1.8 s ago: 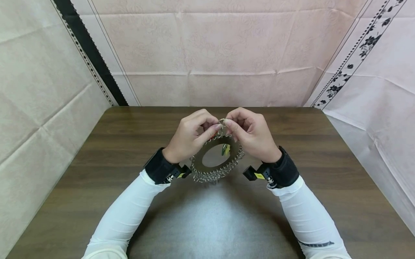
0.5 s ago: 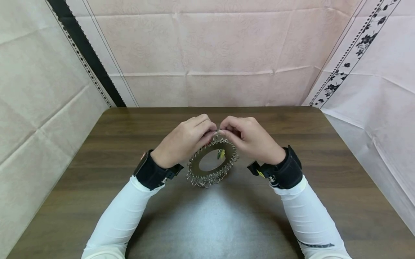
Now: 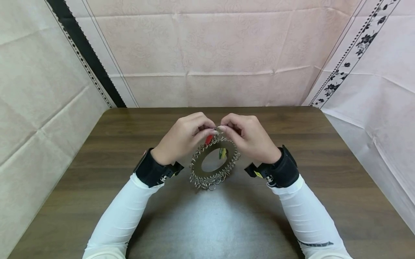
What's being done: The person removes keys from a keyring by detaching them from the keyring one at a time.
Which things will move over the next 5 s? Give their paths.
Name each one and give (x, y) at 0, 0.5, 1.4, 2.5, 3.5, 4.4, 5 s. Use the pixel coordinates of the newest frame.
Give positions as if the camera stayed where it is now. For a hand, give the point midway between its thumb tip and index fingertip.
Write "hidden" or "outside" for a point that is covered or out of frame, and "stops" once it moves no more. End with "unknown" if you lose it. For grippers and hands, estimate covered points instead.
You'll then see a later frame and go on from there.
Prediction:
key with red tag: (209, 140) (210, 136) (210, 137) (211, 137) (205, 133) (189, 134) (179, 133)
left hand: (213, 132) (213, 131) (213, 131) (215, 132) (205, 125) (189, 128) (178, 128)
right hand: (220, 130) (221, 127) (222, 126) stops

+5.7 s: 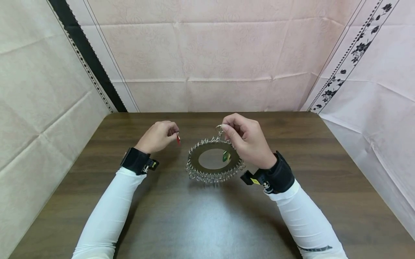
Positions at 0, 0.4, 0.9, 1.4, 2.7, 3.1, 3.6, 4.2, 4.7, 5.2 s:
large metal keyring disc with many small rings: (215, 159) (214, 161) (215, 160) (214, 160) (214, 161) (214, 161) (215, 164) (219, 165) stops
key with red tag: (178, 139) (179, 141) (178, 142) (179, 146) (174, 160) stops
left hand: (176, 134) (177, 136) (176, 136) (176, 139) (186, 144) (191, 144) (192, 144) (200, 143) (211, 151) (211, 156)

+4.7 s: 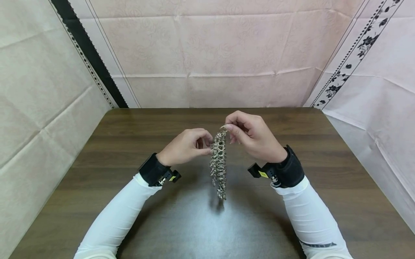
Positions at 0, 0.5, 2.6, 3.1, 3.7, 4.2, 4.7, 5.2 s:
large metal keyring disc with many small rings: (219, 164) (220, 164) (223, 163) (220, 162) (210, 161) (205, 161) (202, 165) (203, 167)
key with green tag: hidden hidden (197, 131) (192, 123) (193, 122) (193, 122) (192, 122) (194, 126)
left hand: (212, 148) (212, 152) (198, 129) (193, 121) (193, 121) (194, 122) (195, 123) (199, 126)
right hand: (225, 129) (224, 130) (223, 130) (221, 133) (214, 140) (206, 153) (205, 154) (206, 135)

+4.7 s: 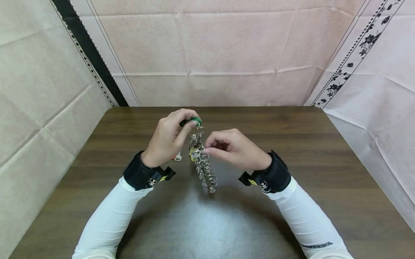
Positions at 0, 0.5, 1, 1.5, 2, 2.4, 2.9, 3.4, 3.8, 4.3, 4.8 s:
key with green tag: (193, 121) (195, 125) (198, 127) (195, 125) (194, 131) stops
left hand: (196, 121) (199, 124) (202, 127) (200, 125) (204, 125) (207, 132) stops
right hand: (205, 153) (207, 134) (206, 138) (211, 135) (215, 129) (215, 128) (213, 131) (209, 135) (209, 138) (211, 133) (210, 134)

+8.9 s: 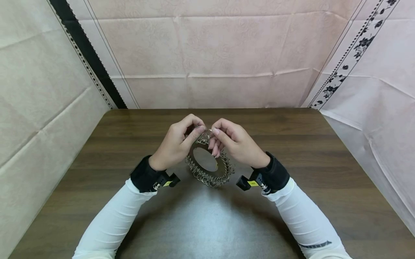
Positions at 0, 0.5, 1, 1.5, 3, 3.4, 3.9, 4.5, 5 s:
key with green tag: (196, 134) (197, 134) (196, 138) (199, 138) (209, 151) (210, 150) (206, 148) (208, 148) (210, 149)

